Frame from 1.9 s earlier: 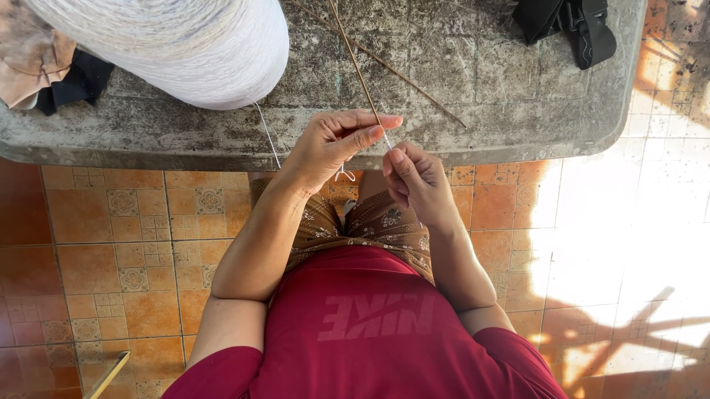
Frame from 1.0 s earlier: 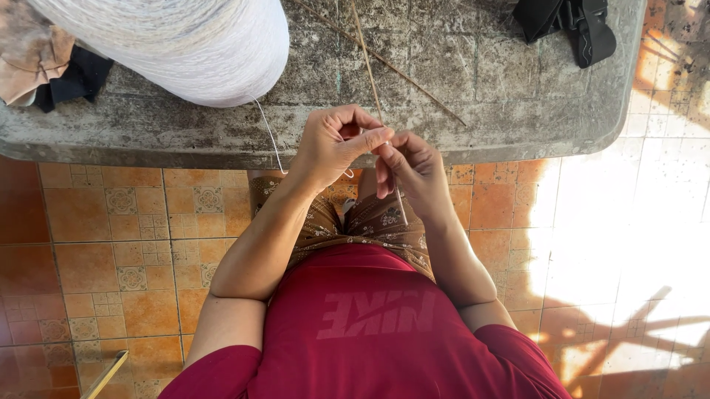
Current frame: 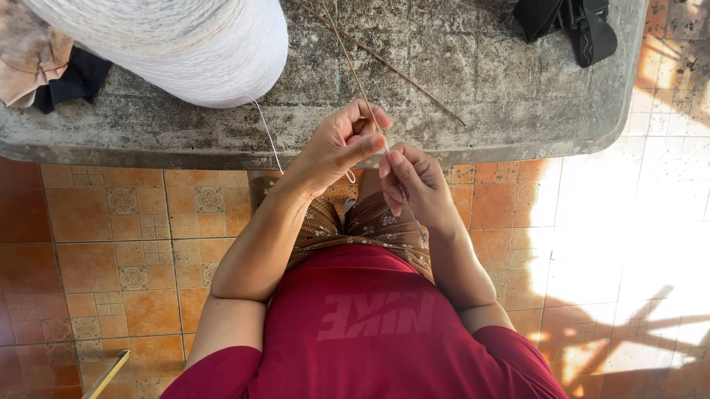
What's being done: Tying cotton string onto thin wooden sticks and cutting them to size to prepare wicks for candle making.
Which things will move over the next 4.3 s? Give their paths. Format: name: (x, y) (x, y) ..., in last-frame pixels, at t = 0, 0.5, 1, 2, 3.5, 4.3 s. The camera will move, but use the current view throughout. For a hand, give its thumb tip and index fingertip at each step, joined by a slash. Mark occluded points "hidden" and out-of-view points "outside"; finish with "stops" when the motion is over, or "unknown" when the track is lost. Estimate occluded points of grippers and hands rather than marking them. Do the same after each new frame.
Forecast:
left hand: (385, 141)/(385, 128) (403, 147)/(394, 139) (395, 133)/(391, 130) (388, 126)/(395, 126) (388, 127)/(388, 128) (384, 122)/(382, 124)
right hand: (397, 154)/(381, 174) (388, 152)/(375, 168) (383, 144)/(386, 148) (397, 145)/(381, 157) (387, 140)/(391, 145) (395, 139)/(387, 152)

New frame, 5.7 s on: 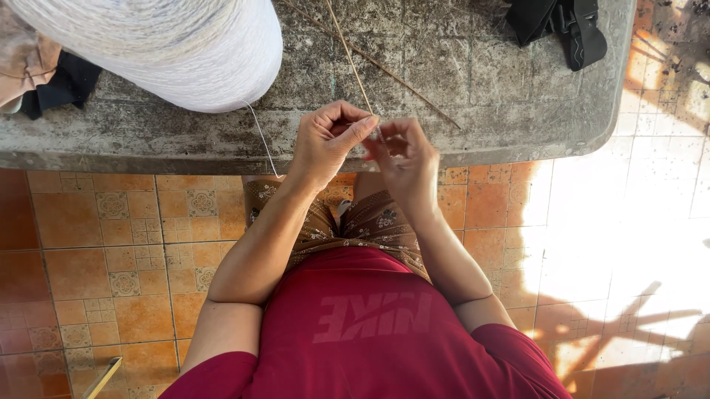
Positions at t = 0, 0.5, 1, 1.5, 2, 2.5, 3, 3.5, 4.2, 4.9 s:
white cotton string: (270, 154) (268, 153) (267, 152) (267, 154) (262, 157) (258, 159) (260, 160) (261, 155) (258, 156) (247, 157)
left hand: (373, 120)/(372, 121) (375, 123)/(374, 122) (377, 126)/(375, 126) (377, 127)/(375, 122) (380, 129)/(378, 128) (377, 127)/(378, 125) (377, 132)/(373, 132) (367, 134)/(364, 136) (378, 129)/(374, 133) (378, 117)/(374, 117)
right hand: (372, 139)/(377, 137) (378, 134)/(376, 133) (391, 133)/(375, 147) (385, 137)/(370, 146) (392, 140)/(375, 157) (388, 143)/(375, 156) (376, 144)/(382, 146) (475, 65)/(502, 21) (386, 139)/(375, 151) (384, 131)/(372, 145)

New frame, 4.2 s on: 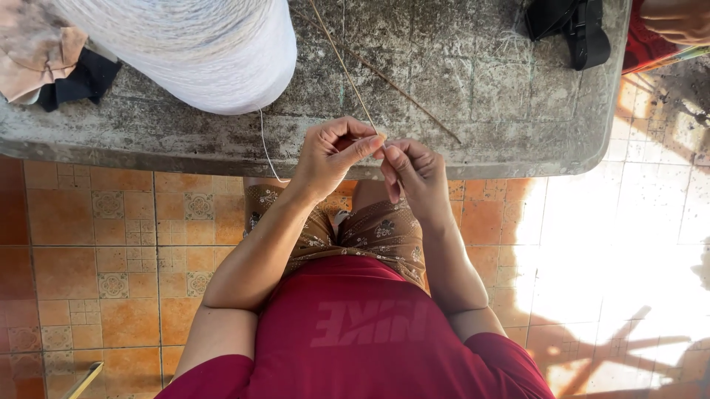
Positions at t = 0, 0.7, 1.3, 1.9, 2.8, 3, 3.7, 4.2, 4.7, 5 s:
thin wooden stick wrapped with string: (376, 133) (378, 117) (366, 111) stops
left hand: (385, 138)/(380, 141) (385, 126)/(380, 126) (373, 116)/(368, 118) stops
right hand: (392, 148)/(379, 159) (390, 140)/(377, 154) (369, 128)/(373, 135) (371, 127)/(375, 128) (373, 128)/(376, 130) (377, 128)/(375, 133) (375, 129)/(367, 134) (371, 126)/(372, 131) (373, 126)/(364, 134) (368, 132)/(376, 124)

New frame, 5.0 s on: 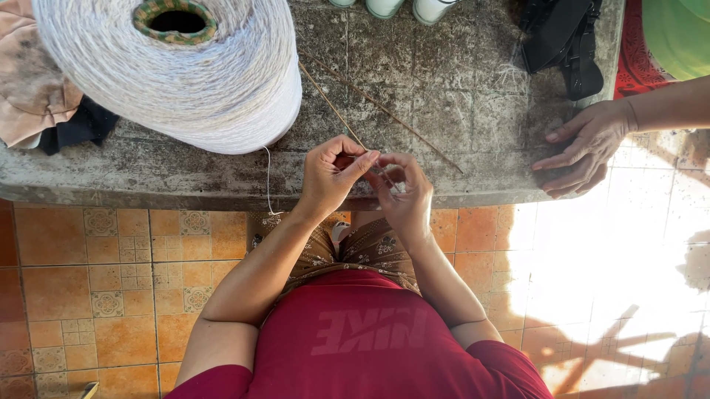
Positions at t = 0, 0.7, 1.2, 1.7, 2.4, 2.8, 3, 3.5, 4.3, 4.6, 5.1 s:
thin wooden stick wrapped with string: (367, 151) (366, 151) (368, 151) (369, 152) (369, 150) (369, 150) (369, 150) (370, 151) (397, 172) (394, 177) (393, 182)
white cotton string: (268, 193) (268, 192) (269, 194) (270, 195) (270, 194) (271, 194) (270, 193) (271, 195) (279, 209) stops
left hand: (375, 152)/(368, 158) (374, 152)/(367, 158) (375, 154)/(369, 158) (377, 153)/(370, 158) (378, 152)/(370, 156) (376, 153)/(370, 157) (376, 153)/(370, 158) (376, 152)/(369, 157) (403, 180)/(399, 179) (401, 183)/(398, 184) (395, 187)/(394, 183)
right hand: (372, 168)/(380, 161) (371, 165)/(377, 169) (378, 167)/(378, 170) (377, 167)/(379, 166) (372, 165)/(379, 163) (371, 163)/(377, 158) (371, 163)/(377, 158) (369, 166)/(377, 162) (402, 193)/(401, 190) (401, 192)/(398, 201) (407, 188)/(389, 203)

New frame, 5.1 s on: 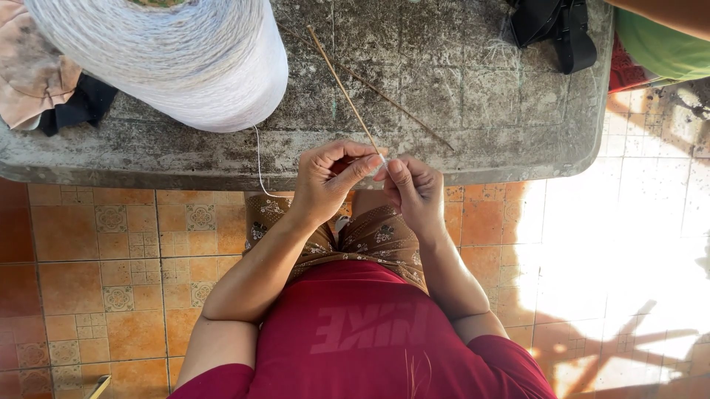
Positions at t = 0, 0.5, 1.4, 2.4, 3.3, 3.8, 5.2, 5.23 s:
thin wooden stick wrapped with string: (378, 152) (386, 147) (371, 166) (350, 127) (360, 126) (360, 138) stops
left hand: (379, 154)/(379, 151) (378, 149)/(381, 144) (374, 170)/(373, 163) (363, 134)/(361, 135) (361, 129)/(364, 129) (364, 139)/(368, 141) (363, 146)/(359, 142) (362, 145)/(360, 141)
right hand: (394, 159)/(377, 177) (393, 162)/(376, 173) (383, 173)/(391, 205) (366, 138)/(358, 170) (379, 140)/(365, 159) (361, 152)/(366, 150) (355, 165)/(354, 172) (354, 166)/(355, 169)

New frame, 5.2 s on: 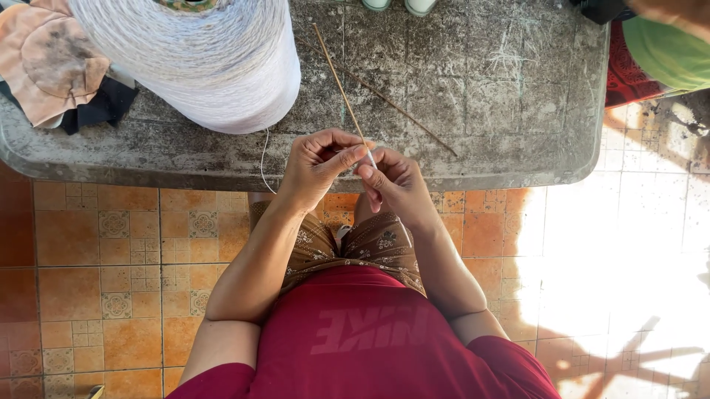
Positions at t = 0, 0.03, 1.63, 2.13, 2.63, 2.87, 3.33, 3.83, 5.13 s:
right hand: (362, 168)/(361, 174) (362, 168)/(362, 172) (373, 157)/(366, 167) (396, 190)/(400, 184) (578, 75)/(575, 79) (576, 73)/(574, 84) (623, 134)/(610, 146) (374, 184)/(384, 169) (387, 163)/(381, 172)

